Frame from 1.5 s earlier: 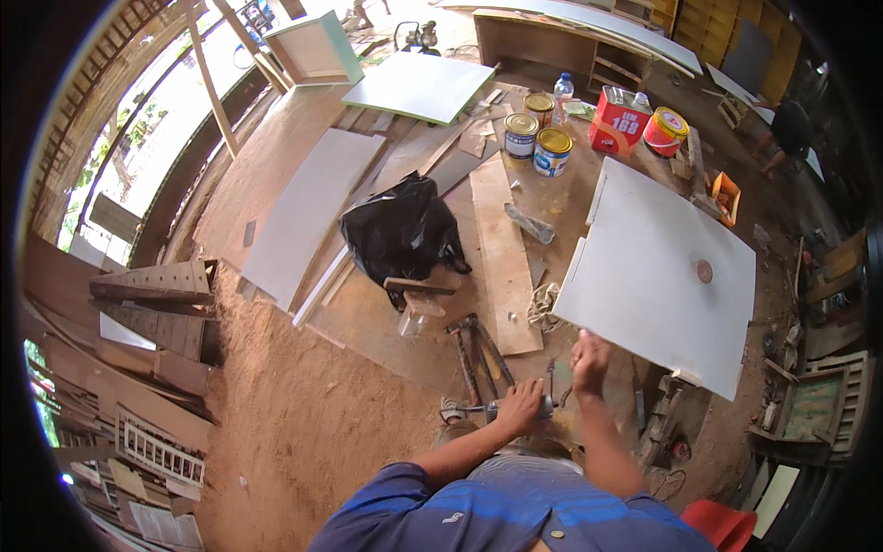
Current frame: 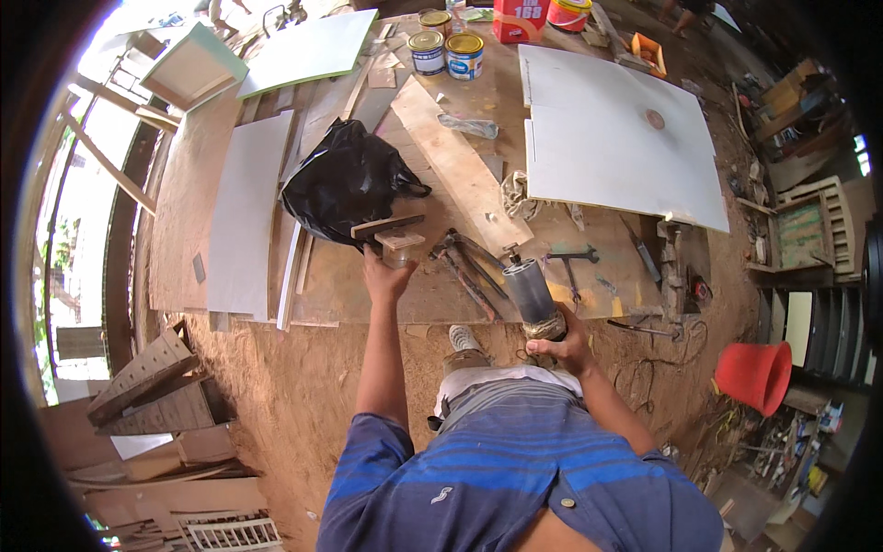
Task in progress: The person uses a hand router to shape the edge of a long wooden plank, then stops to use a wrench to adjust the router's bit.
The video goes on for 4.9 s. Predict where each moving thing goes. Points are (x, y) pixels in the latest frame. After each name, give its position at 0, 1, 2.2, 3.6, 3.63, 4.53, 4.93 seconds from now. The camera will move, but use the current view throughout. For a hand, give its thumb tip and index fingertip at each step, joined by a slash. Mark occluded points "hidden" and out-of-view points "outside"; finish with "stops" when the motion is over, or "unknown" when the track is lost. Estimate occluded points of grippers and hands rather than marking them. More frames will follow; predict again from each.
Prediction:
cylindrical hand router motor: (531, 295) (537, 295) (573, 284) (580, 267) (580, 266) (545, 268) (527, 272)
clear router base with wooden guide fence: (395, 239) (483, 210) (570, 213) (577, 198) (579, 197) (544, 188) (531, 191)
gray-handled screwdriver: (643, 254) (643, 254) (643, 254) (643, 254) (643, 254) (618, 265) (603, 271)
left hand: (411, 255)/(381, 241) (528, 259)/(506, 225) (592, 278)/(568, 238) (591, 258)/(572, 234) (593, 257)/(574, 234) (544, 243)/(541, 228) (532, 250)/(527, 228)
right hand: (532, 345)/(538, 310) (532, 341)/(561, 293) (577, 334)/(561, 294) (589, 319)/(561, 276) (591, 317)/(562, 275) (628, 282)/(628, 252) (614, 291)/(612, 258)

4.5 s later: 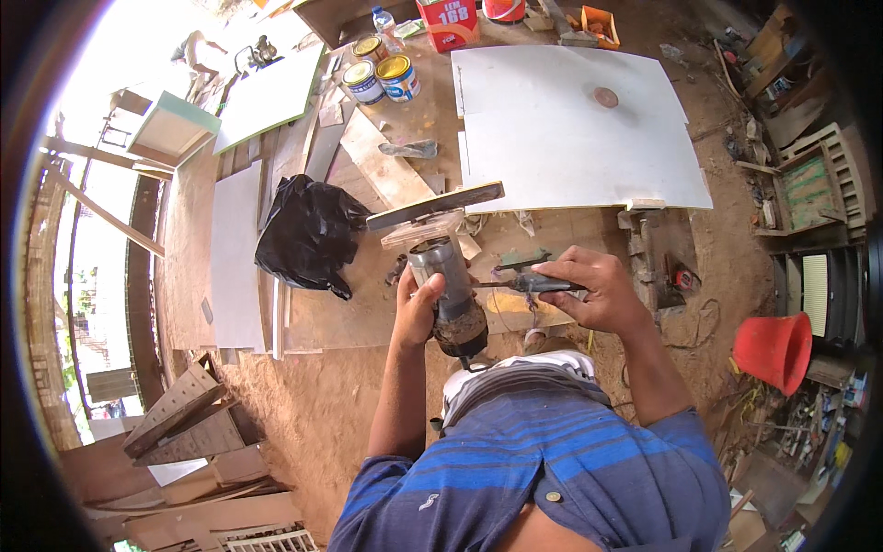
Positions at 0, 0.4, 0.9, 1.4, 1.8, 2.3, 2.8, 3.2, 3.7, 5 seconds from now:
cylindrical hand router motor: (451, 297) (438, 302) (428, 309) (421, 322) (430, 318) (436, 323) (442, 332) (443, 331) (440, 329) (480, 309)
clear router base with wooden guide fence: (429, 222) (422, 225) (424, 234) (430, 247) (445, 244) (449, 247) (460, 252) (461, 252) (453, 248) (496, 230)
gray-handled screwdriver: (531, 283) (504, 296) (495, 311) (492, 335) (495, 338) (504, 342) (515, 356) (516, 354) (511, 343) (549, 317)
left hand: (439, 276)/(451, 255) (431, 283)/(438, 256) (428, 287)/(433, 258) (432, 305)/(436, 267) (452, 299)/(446, 264) (455, 304)/(449, 267) (464, 316)/(457, 271) (468, 319)/(459, 273) (464, 312)/(454, 269) (504, 291)/(489, 247)
right hand: (548, 299)/(541, 267) (523, 314)/(511, 281) (512, 325)/(517, 299) (501, 352)/(499, 328) (507, 360)/(505, 323) (519, 368)/(515, 326) (525, 378)/(523, 343) (528, 376)/(529, 336) (519, 366)/(518, 328) (544, 331)/(533, 316)

